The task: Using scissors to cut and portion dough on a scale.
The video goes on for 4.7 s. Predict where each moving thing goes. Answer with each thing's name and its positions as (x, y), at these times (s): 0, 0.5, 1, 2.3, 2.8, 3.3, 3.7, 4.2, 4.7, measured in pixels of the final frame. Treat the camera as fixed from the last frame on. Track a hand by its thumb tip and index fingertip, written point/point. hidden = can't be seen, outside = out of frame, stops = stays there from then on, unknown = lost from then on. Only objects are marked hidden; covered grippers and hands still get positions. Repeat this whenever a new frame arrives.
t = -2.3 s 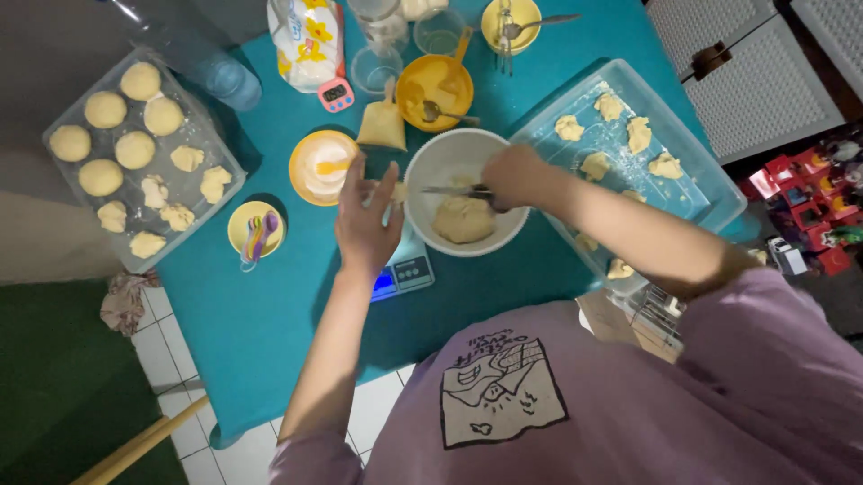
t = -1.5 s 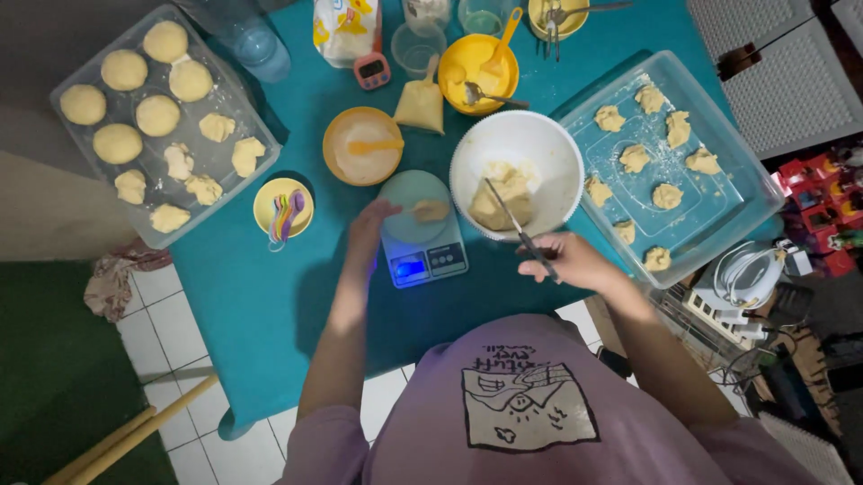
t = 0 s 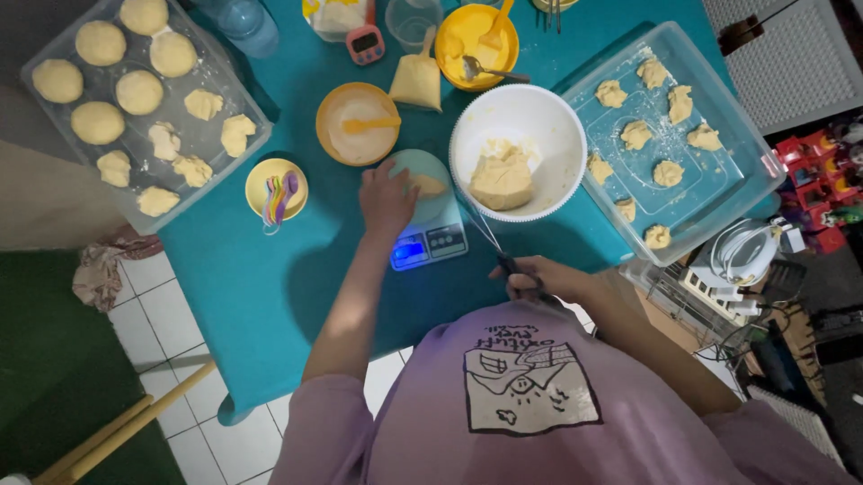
black-handled scissors: (500, 256) (489, 255) (435, 213) (507, 282) (498, 269) (454, 227) (454, 236) (484, 251) (483, 252)
small dough piece: (426, 186) (430, 184) (433, 187) (438, 193) (438, 191) (436, 192) (439, 193) stops
left hand: (416, 191)/(407, 172) (417, 179)/(401, 176) (411, 184)/(401, 187) (525, 181)/(523, 147) (427, 176)/(421, 173) (420, 189)/(412, 185) (439, 180)/(432, 147) (524, 161)/(518, 137) (436, 190)/(426, 173)
right hand: (509, 283)/(495, 279) (493, 277)/(482, 277) (459, 195)/(424, 240) (496, 282)/(494, 300) (500, 271)/(489, 289) (485, 215)/(444, 257) (468, 230)/(455, 250) (503, 245)/(483, 279) (502, 246)/(485, 281)

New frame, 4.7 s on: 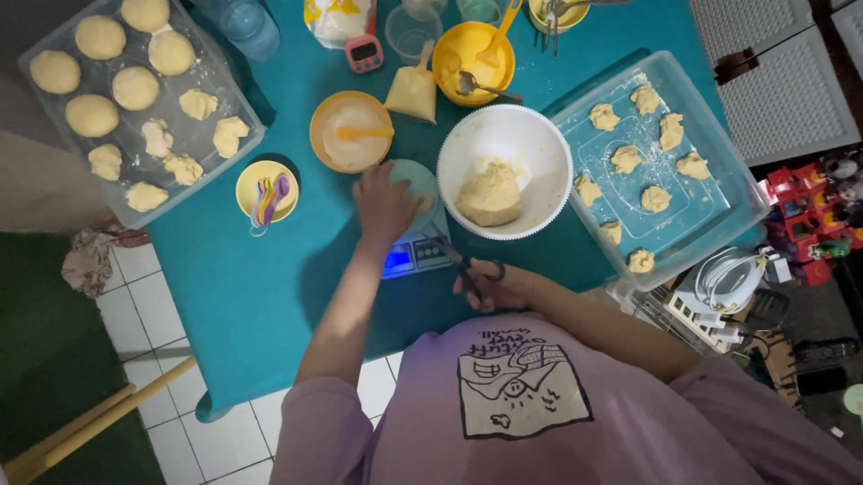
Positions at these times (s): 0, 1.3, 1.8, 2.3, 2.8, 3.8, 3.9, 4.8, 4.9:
black-handled scissors: (460, 264) (693, 227) (674, 237) (696, 213) (644, 199) (601, 197) (599, 200) (593, 209) (591, 211)
small dough piece: (422, 203) (689, 249) (681, 243) stops
left hand: (417, 200)/(407, 183) (508, 219)/(484, 182) (499, 214)/(464, 183) (314, 172)/(223, 171) (208, 185)/(140, 177) (216, 147)/(187, 131) (224, 151)/(186, 129) (231, 230)/(181, 229) (346, 233)/(301, 198)
right hand: (478, 259)/(461, 293) (690, 263)/(705, 244) (683, 261)/(700, 235) (693, 238)/(701, 229) (630, 223)/(640, 209) (584, 227)/(594, 217) (581, 230)/(590, 219) (577, 208)/(586, 199) (571, 215)/(580, 199)

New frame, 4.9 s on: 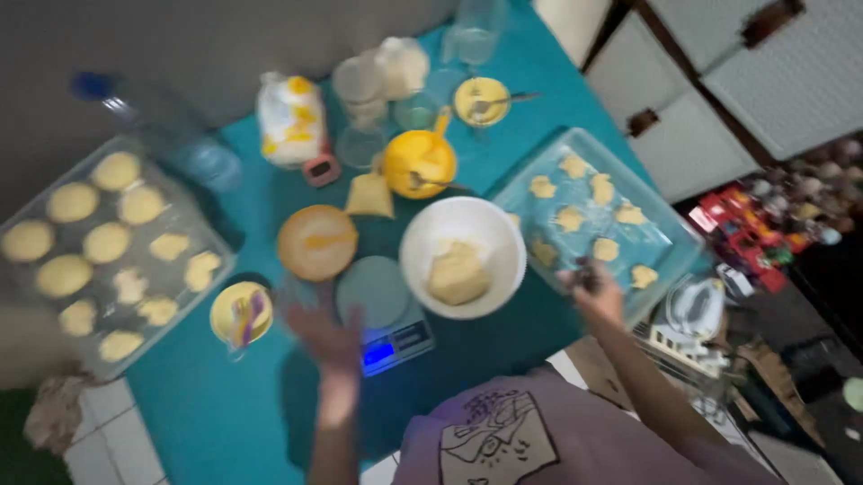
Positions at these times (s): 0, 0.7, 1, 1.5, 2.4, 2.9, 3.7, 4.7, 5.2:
black-handled scissors: (587, 272) (477, 272) (482, 279) (479, 280) (478, 279) (477, 280) (497, 264) (536, 234) (555, 245)
left hand: (364, 303)/(322, 273) (486, 254)/(476, 239) (492, 255)/(480, 239) (490, 255)/(479, 239) (491, 254)/(486, 245) (487, 255)/(483, 247) (513, 245)/(515, 235) (497, 257)/(501, 253) (481, 260)/(483, 250)
right hand: (569, 276)/(575, 261) (566, 245)/(554, 229) (599, 205)/(595, 182) (640, 234)/(638, 204) (627, 297)/(610, 290) (678, 267)/(673, 253) (570, 290)/(563, 267) (539, 268)/(532, 247) (590, 262)/(568, 222)

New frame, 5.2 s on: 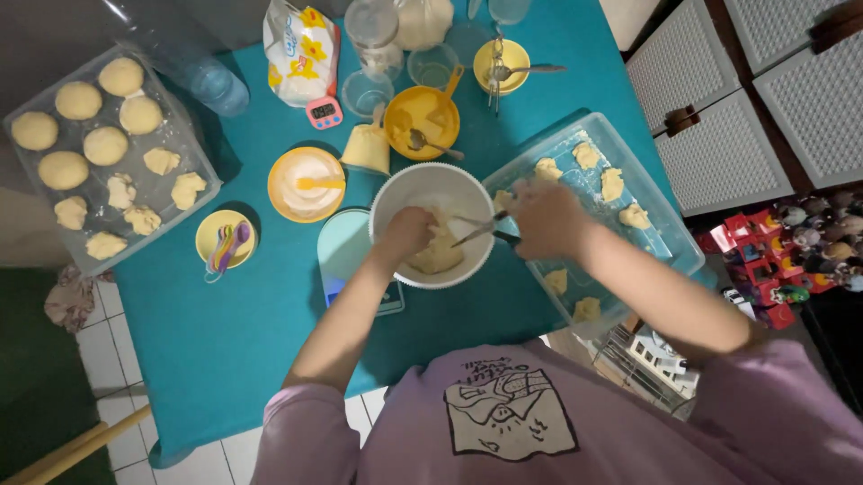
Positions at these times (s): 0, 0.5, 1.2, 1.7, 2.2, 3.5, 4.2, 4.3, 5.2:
black-handled scissors: (488, 228) (445, 219) (458, 221) (458, 243) (443, 252) (446, 260) (401, 293) (389, 307) (349, 275)
small dough piece: hidden hidden (370, 214) (323, 245) (344, 272) (322, 260) (335, 248) stops
left hand: (431, 236)/(435, 226) (417, 226)/(419, 220) (375, 219)/(371, 171) (317, 244)/(310, 232) (334, 255)/(334, 247) (324, 256)/(325, 248) (317, 251)/(310, 242) (322, 256)/(314, 245) (321, 255)/(315, 251)
right hand: (520, 248)/(504, 205) (479, 224)/(473, 211) (488, 244)/(494, 219) (481, 281)/(478, 233) (462, 287)/(464, 246) (447, 295)/(455, 265) (407, 330)/(405, 318) (395, 340)/(394, 328) (360, 275)/(351, 293)

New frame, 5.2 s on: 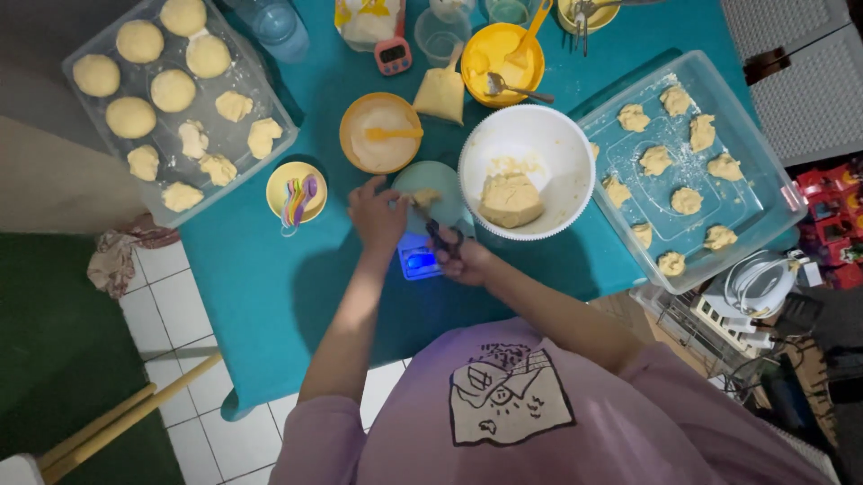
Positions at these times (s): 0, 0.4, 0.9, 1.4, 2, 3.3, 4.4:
black-handled scissors: (431, 226) (445, 257) (479, 265) (486, 267) (574, 183) (522, 178) (512, 176)
left hand: (408, 203)/(401, 200) (543, 206)/(548, 152) (429, 186)/(423, 167) (449, 191)/(445, 176) (508, 173)/(504, 175) (435, 200)/(410, 151) (438, 226)/(457, 204)
right hand: (445, 225)/(432, 245) (463, 269)/(450, 286) (503, 276)/(478, 293) (510, 295)/(483, 290) (610, 204)/(612, 177) (529, 206)/(533, 180) (519, 208)/(530, 183)

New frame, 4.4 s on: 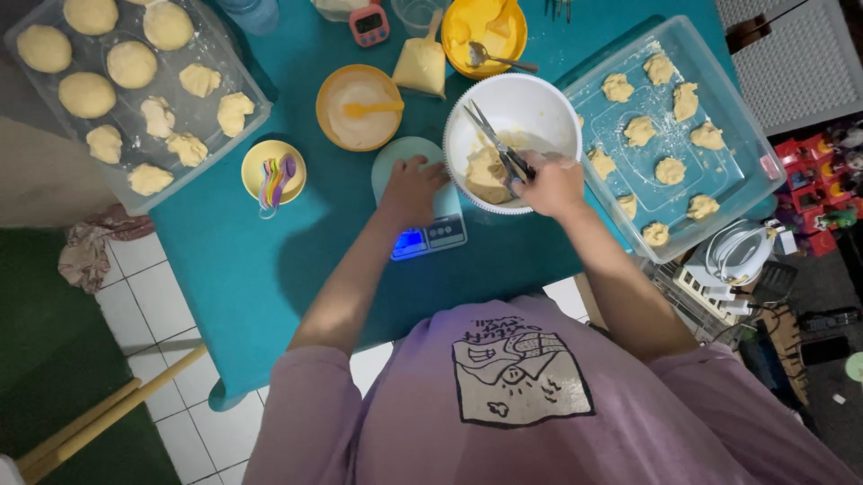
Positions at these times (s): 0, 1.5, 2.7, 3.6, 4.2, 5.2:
black-handled scissors: (502, 148) (551, 152) (513, 140) (509, 139) (510, 140) (700, 165)
small dough piece: hidden (421, 186) (421, 186) (410, 174) (407, 171) (596, 180)
left hand: (428, 203)/(446, 180) (485, 157)/(482, 154) (424, 184)/(406, 135) (389, 166)/(408, 159) (410, 181)/(400, 164) (651, 192)/(656, 181)
right hand: (510, 181)/(521, 155) (581, 160)/(583, 143) (528, 172)/(534, 144) (521, 172)/(526, 144) (521, 173)/(527, 145) (652, 202)/(671, 166)

